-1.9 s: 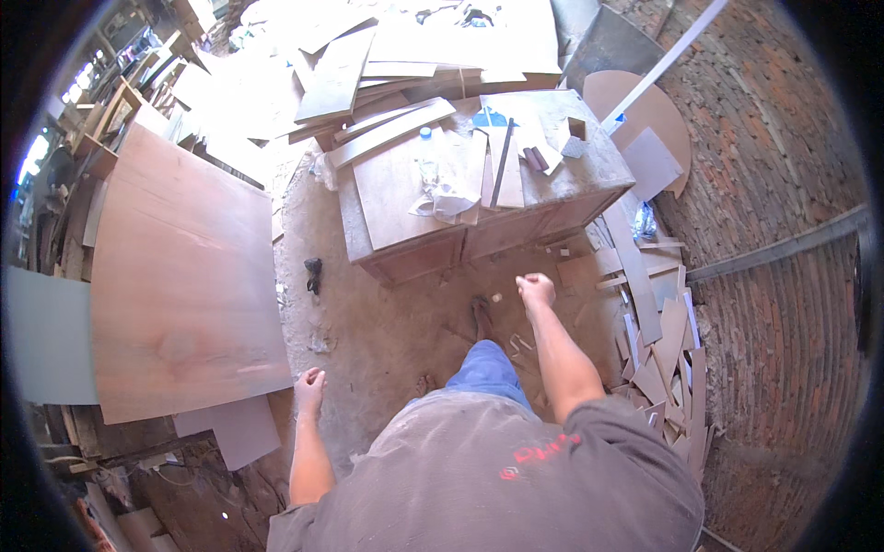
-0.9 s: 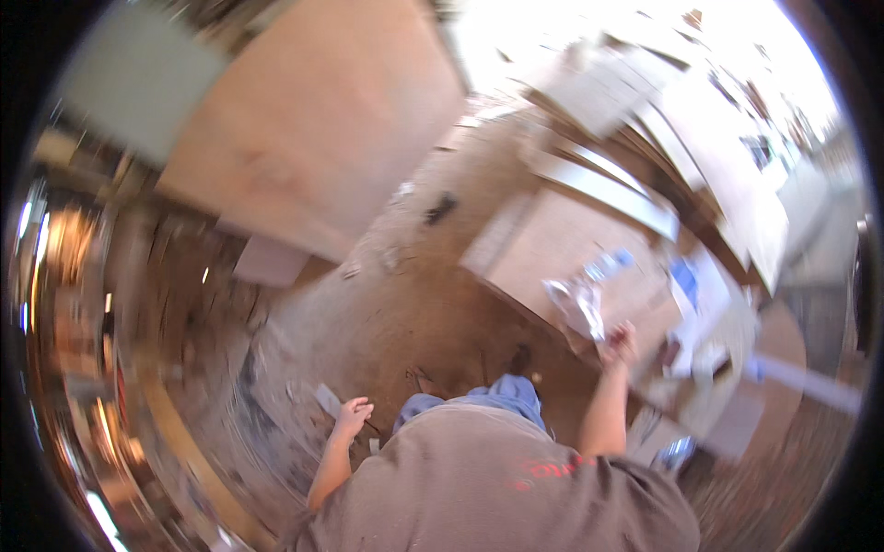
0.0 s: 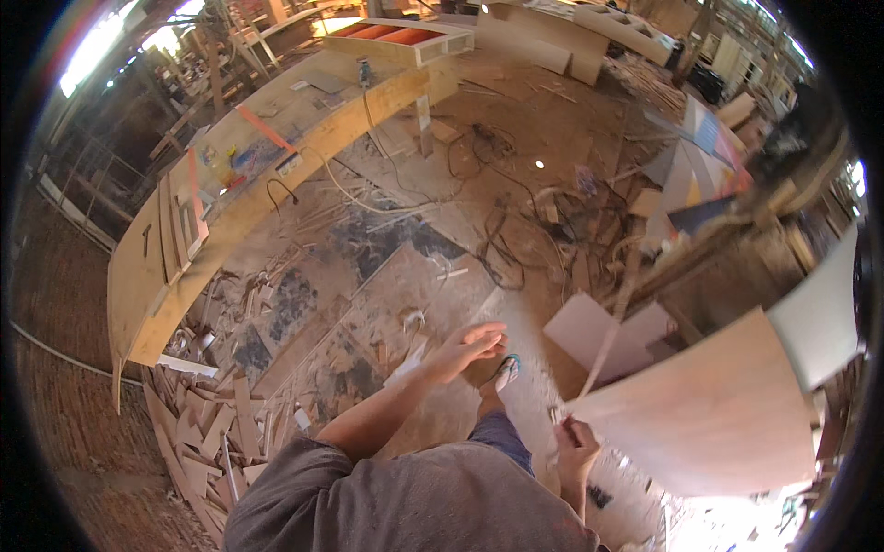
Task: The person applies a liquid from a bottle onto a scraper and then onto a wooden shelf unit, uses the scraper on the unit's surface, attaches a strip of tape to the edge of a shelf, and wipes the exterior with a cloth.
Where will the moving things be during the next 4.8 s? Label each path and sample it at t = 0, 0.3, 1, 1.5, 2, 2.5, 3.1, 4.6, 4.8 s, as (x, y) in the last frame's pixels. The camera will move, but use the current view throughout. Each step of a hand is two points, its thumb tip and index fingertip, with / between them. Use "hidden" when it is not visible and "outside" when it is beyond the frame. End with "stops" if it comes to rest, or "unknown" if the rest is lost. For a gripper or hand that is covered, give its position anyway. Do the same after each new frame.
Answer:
orange edge strip with dark backing: (610, 334) (486, 155) (602, 141) (608, 76) (591, 71) (572, 38) (557, 34) (511, 7) outside
long pale plywood board: (414, 25) (414, 25) (414, 25) (414, 25) (413, 36) outside outside (535, 1) (535, 1)
left hand: (493, 336)/(502, 324) (450, 193)/(469, 193) (483, 48)/(481, 52) (441, 31)/(435, 39) (407, 48)/(403, 58) (477, 43)/(478, 49) (474, 7)/(475, 11) (510, 15)/(508, 19) (492, 13)/(494, 17)
right hand: (561, 427)/(566, 421) (533, 272)/(534, 262) (601, 173)/(605, 178) (611, 96)/(610, 98) (595, 92)/(595, 94) (571, 58)/(573, 62) (559, 54)/(559, 56) (531, 25)/(530, 27) (504, 14)/(502, 15)

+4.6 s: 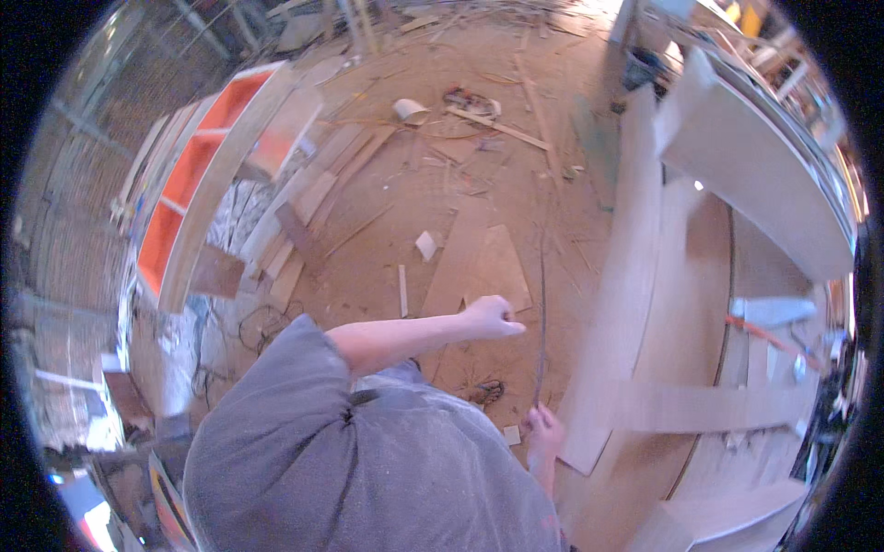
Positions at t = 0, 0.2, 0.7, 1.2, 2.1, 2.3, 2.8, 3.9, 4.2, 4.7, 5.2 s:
orange edge strip with dark backing: (541, 328) (481, 212) (357, 97) (343, 39) outside outside (287, 25) (255, 59) (238, 72) (249, 86) (263, 87)
left hand: (522, 331)/(504, 328) (441, 271)/(451, 281) (352, 131)/(369, 130) (342, 62)/(353, 59) (316, 15)/(319, 19) (305, 22)/(301, 30) (275, 25)/(269, 33) (272, 45)/(274, 55) (296, 44)/(299, 46) (280, 61)/(282, 64) (264, 82)/(264, 87)
right hand: (532, 411)/(530, 406) (494, 312)/(495, 302) (368, 167)/(376, 159) (380, 60)/(380, 61) (322, 1)/outside (322, 7)/(320, 6) (304, 21)/(298, 24) (253, 53)/(251, 58) (237, 65)/(236, 70) (243, 83)/(245, 89) (257, 86)/(261, 90)

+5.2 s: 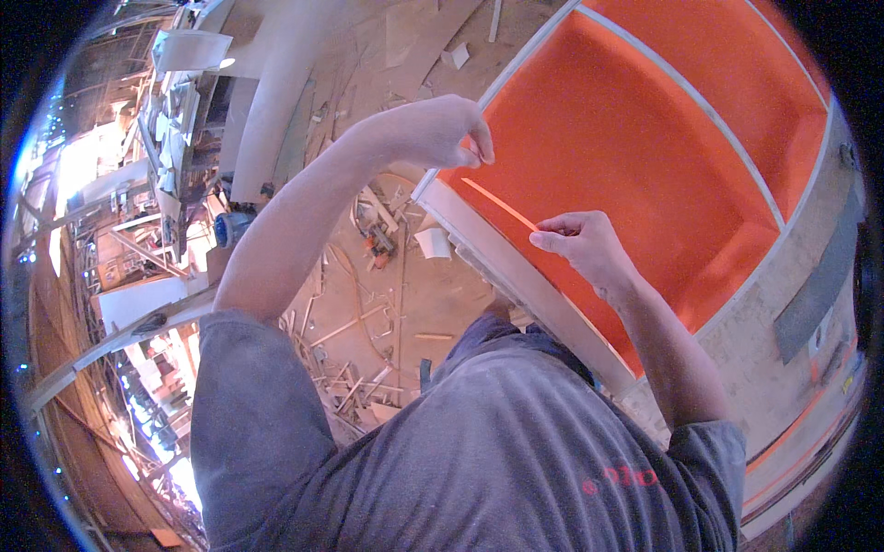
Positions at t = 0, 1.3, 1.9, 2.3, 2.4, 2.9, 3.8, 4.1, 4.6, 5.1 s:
orange edge strip with dark backing: (517, 215) (498, 228) (497, 232) (497, 236) (498, 236) (498, 236) (545, 278) (518, 241) (542, 277) (541, 274)
left hand: (471, 163)/(483, 157) (447, 194)/(446, 185) (445, 192)/(439, 182) (440, 195)/(435, 184) (441, 196)/(437, 186) (440, 188)/(436, 186) (457, 196)/(479, 177) (621, 332)/(633, 310) (619, 367)/(627, 362) (610, 360)/(619, 365)
right hand: (534, 237)/(537, 233) (504, 238)/(508, 236) (502, 241)/(505, 241) (501, 244)/(507, 242) (502, 244)/(507, 243) (503, 245)/(505, 241) (564, 228)/(573, 214) (764, 274)/(762, 263) (724, 311)/(722, 300) (726, 306)/(723, 297)

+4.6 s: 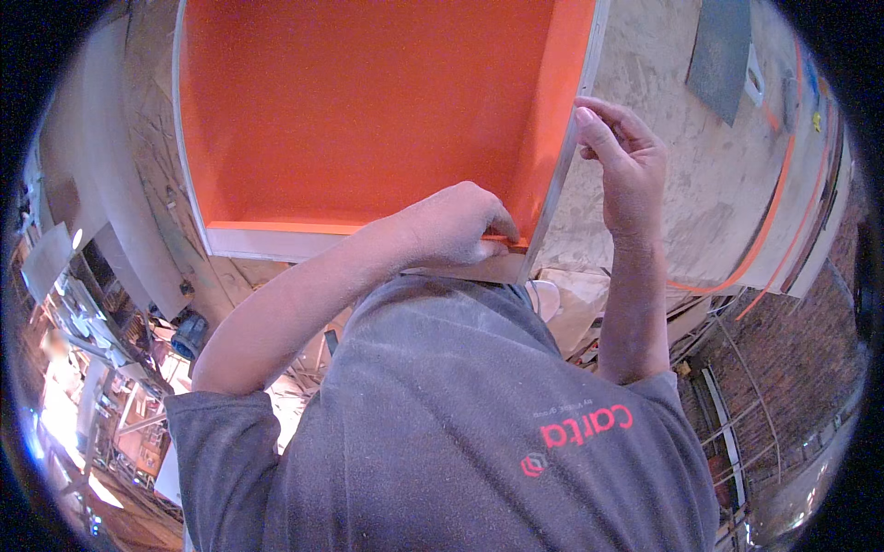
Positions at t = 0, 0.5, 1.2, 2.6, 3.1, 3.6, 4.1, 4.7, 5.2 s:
orange edge strip with dark backing: (345, 229) (347, 225) (348, 231) (404, 232) (404, 231) (404, 231) (371, 228) (362, 222) (323, 223)
left hand: (499, 253)/(510, 239) (484, 252)/(503, 247) (493, 256)/(505, 247) (389, 236)/(394, 217) (388, 232)/(400, 206) (388, 232)/(413, 197) (351, 225)/(348, 208) (338, 229)/(332, 221) (228, 261)/(212, 255)
right hand: (585, 113)/(577, 101) (585, 105)/(575, 96) (588, 112)/(579, 99) (536, 246)/(528, 238) (535, 246)/(523, 238) (542, 247)/(526, 238) (445, 233)/(437, 214) (414, 237)/(419, 230) (305, 197)/(300, 175)

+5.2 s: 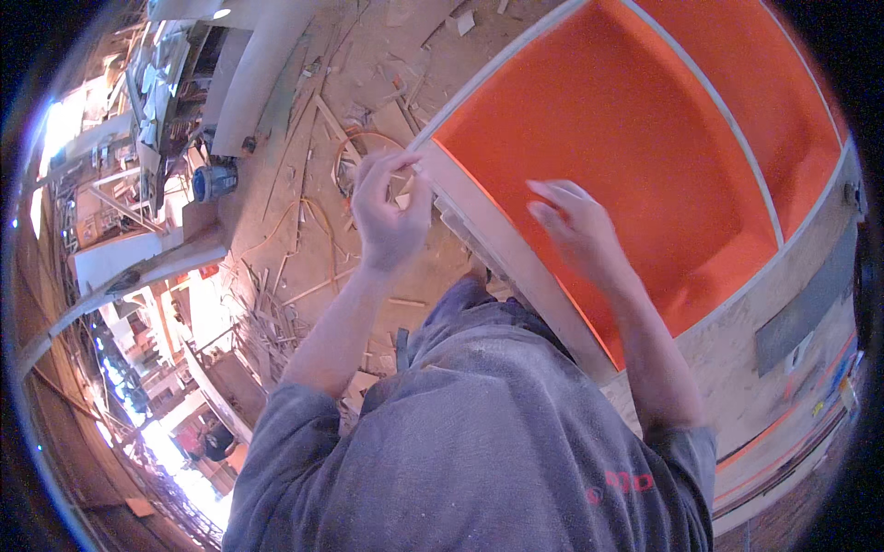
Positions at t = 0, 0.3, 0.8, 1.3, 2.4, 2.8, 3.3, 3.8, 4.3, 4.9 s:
orange edge strip with dark backing: (522, 235) (447, 144) (525, 213) hidden hidden hidden hidden hidden (541, 258) (541, 258)
left hand: (428, 180)/(423, 162) (384, 250)/(376, 238) (385, 276)/(374, 265) (389, 289)/(381, 276) (413, 303)/(414, 301) (451, 296)/(447, 285) (495, 327)/(490, 314) (487, 325)/(482, 314) (482, 346)/(475, 333) (498, 370)/(485, 359)
right hand: (534, 207)/(534, 186) (446, 167)/(452, 140) (443, 140)/(451, 138) (458, 167)/(464, 165) (520, 410)/(524, 406) (594, 424)/(597, 420) (691, 436)/(693, 432) (659, 444)/(663, 441) (772, 416)/(777, 424) (805, 379)/(810, 378)

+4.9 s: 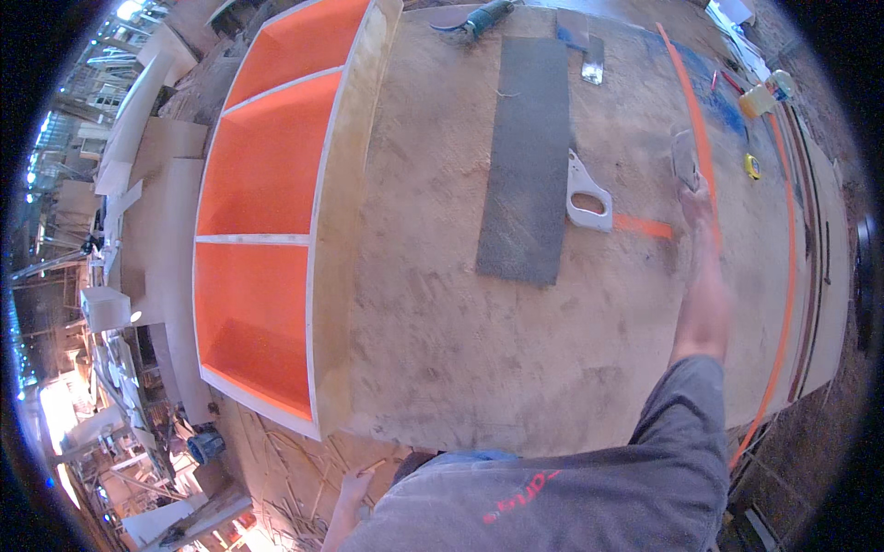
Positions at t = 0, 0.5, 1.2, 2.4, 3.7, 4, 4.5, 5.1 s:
cloth-wrapped block: (685, 159) (525, 336) (266, 478) (203, 355) (275, 383) (297, 384) (286, 397) (214, 353)
left hand: (372, 475)/(366, 473) (381, 465)/(377, 456) (262, 494)/(252, 466) (234, 382)/(227, 382) (227, 384)/(223, 381) (223, 382)/(221, 380) (226, 385)/(221, 384) (231, 380)/(230, 375)
right hand: (669, 181)/(683, 170) (552, 349)/(499, 314) (285, 491)/(276, 455) (213, 358)/(211, 352) (287, 385)/(281, 380) (306, 384)/(296, 384) (294, 395)/(284, 393) (229, 363)/(228, 353)

